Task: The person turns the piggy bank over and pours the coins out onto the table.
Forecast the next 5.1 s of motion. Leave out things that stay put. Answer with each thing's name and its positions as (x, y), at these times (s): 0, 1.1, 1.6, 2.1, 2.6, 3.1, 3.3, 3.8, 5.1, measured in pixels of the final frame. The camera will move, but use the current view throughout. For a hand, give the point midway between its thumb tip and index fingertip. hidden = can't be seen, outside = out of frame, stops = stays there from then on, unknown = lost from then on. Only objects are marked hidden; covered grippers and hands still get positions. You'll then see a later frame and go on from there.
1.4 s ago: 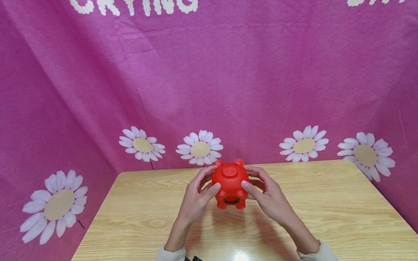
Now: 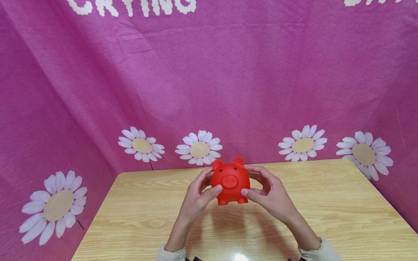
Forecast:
left hand: (222, 174) (225, 178) (226, 179) (226, 178) (228, 182) stops

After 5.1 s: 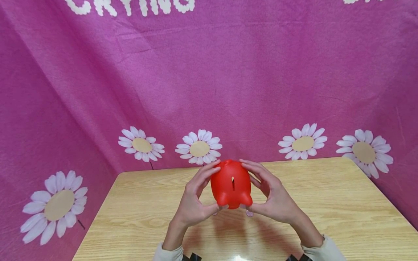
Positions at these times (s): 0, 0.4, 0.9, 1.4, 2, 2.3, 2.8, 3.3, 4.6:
right hand: (242, 182) (241, 183) (241, 183) (240, 185) (241, 183) (243, 178) (244, 177) (243, 177) (244, 174)

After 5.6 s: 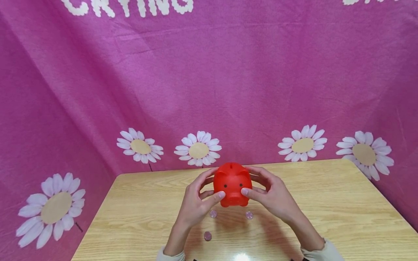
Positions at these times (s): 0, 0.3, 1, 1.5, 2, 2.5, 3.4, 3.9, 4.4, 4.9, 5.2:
left hand: (224, 178) (225, 178) (222, 183) (220, 177) (222, 175) (221, 175) (223, 177) (225, 183) stops
right hand: (243, 177) (242, 178) (245, 181) (242, 177) (244, 174) (243, 174) (242, 177) (242, 181) (242, 184) stops

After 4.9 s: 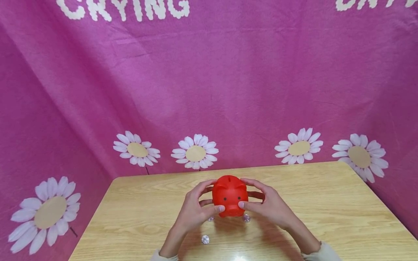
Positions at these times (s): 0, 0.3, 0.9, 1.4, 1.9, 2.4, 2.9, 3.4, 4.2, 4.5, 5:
red piggy bank: (230, 196) (229, 187) (227, 189) (227, 189) (227, 190) (228, 194) (228, 191) stops
left hand: (224, 189) (221, 189) (219, 184) stops
right hand: (241, 188) (241, 186) stops

